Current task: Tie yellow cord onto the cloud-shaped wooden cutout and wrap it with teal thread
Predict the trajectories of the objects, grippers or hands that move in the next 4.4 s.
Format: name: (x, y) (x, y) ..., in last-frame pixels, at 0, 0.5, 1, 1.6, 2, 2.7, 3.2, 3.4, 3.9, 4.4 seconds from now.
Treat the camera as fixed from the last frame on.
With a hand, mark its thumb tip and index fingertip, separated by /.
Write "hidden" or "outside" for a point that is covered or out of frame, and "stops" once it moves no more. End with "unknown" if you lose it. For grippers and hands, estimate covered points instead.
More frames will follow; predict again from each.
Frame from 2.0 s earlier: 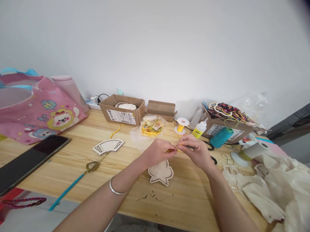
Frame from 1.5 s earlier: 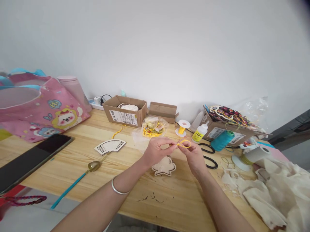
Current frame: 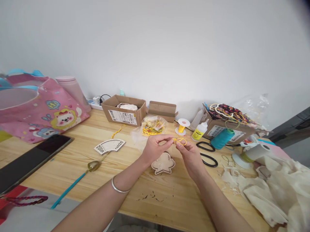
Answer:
yellow cord loop: (179, 141) (178, 139) (178, 140) (179, 141) (180, 139) (179, 140) (178, 141) (177, 141) (170, 144) (180, 149)
left hand: (173, 141)/(175, 138) (172, 140)/(173, 139) (173, 139)/(173, 139) (174, 143)/(175, 142) (175, 144)/(176, 141) (174, 143)/(174, 142) (172, 142)/(173, 141) (172, 141)/(172, 140) (173, 145)/(175, 145) (176, 147)/(179, 148)
right hand: (177, 143)/(173, 142) (177, 143)/(174, 141) (175, 145)/(173, 138) (178, 143)/(175, 145) (178, 142)/(175, 143) (176, 142)/(174, 144) (176, 143)/(172, 143) (175, 144)/(171, 141) (176, 146)/(173, 149) (178, 143)/(176, 146)

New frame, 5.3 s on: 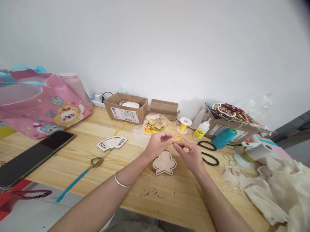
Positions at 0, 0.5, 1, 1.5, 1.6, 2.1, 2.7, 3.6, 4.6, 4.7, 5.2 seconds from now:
yellow cord loop: (178, 140) (180, 141) (179, 140) (177, 138) (178, 138) (177, 142) (184, 149) (179, 142) (180, 141) (180, 141) (175, 139)
left hand: (174, 139)/(175, 138) (177, 143)/(178, 143) (176, 142)/(177, 141) (174, 138)/(174, 137) (174, 139)/(174, 138) (177, 144)/(179, 146) (178, 144)/(181, 146) (176, 141)/(178, 140) (176, 144)/(179, 143) (177, 144)/(179, 143) (176, 141)/(175, 141)
right hand: (174, 143)/(173, 146) (180, 141)/(178, 143) (177, 141)/(175, 140) (177, 142)/(173, 141) (177, 143)/(173, 143) (181, 142)/(178, 143) (181, 141)/(183, 147) (180, 143)/(177, 146) (179, 142)/(179, 146) (178, 142)/(179, 145) (177, 143)/(174, 142)

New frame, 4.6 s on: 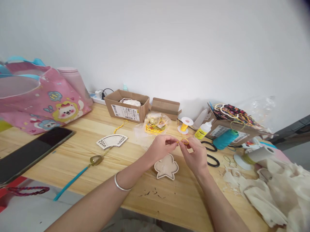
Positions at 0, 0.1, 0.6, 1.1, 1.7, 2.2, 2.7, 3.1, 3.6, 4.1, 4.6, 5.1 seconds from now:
yellow cord loop: (182, 141) (182, 141) (176, 139) (176, 143) (178, 142) (179, 142) (180, 142) (180, 142) (178, 146) (190, 155) (187, 146) (182, 138)
left hand: (178, 144)/(181, 143) (179, 144)/(180, 143) (177, 141)/(177, 141) (176, 145)/(178, 145) (177, 144)/(179, 141) (179, 143)/(180, 143) (181, 145)/(180, 142) (179, 143)/(181, 142) (177, 147)/(181, 150) (181, 151)/(185, 152) (179, 145)/(180, 145) (176, 139)/(177, 139)
right hand: (181, 142)/(181, 146) (180, 142)/(181, 145) (179, 143)/(176, 142) (179, 145)/(179, 148) (181, 142)/(179, 144) (182, 141)/(180, 142) (184, 140)/(182, 142) (183, 141)/(181, 142) (179, 144)/(179, 147) (184, 149)/(183, 151) (182, 145)/(181, 148) (178, 142)/(176, 143)

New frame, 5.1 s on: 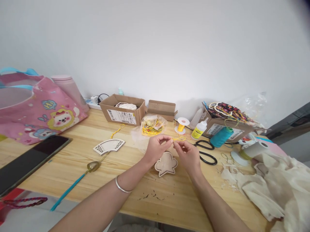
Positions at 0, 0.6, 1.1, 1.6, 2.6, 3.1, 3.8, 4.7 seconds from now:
right hand: (174, 143)/(173, 144) (177, 142)/(176, 145) (177, 141)/(176, 144) (178, 142)/(177, 143) (181, 143)/(177, 144) (179, 143)/(179, 145) (178, 142)/(178, 144) (175, 139)/(174, 136)

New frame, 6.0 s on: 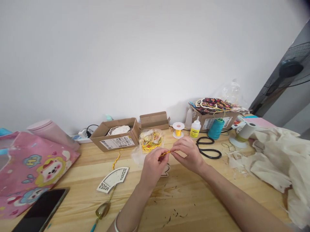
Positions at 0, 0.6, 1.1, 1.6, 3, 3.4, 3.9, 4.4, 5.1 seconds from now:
cloud-shaped wooden cutout: (165, 169) (163, 173) (162, 177) (162, 182) (161, 183) (161, 184) (163, 180) stops
yellow cord loop: (168, 152) (168, 153) (169, 153) (169, 155) (168, 157) (166, 159) (171, 157) stops
left hand: (168, 154)/(170, 154) (168, 155)/(171, 154) (169, 154)/(170, 155) (169, 154)/(170, 157) (170, 158)/(169, 158) (170, 160)/(170, 160) (170, 157)/(172, 159) (169, 155)/(169, 158) (168, 155)/(168, 157)
right hand: (172, 151)/(170, 152) (172, 151)/(171, 154) (172, 152)/(172, 155) (172, 153)/(171, 155) (170, 155)/(173, 159) stops

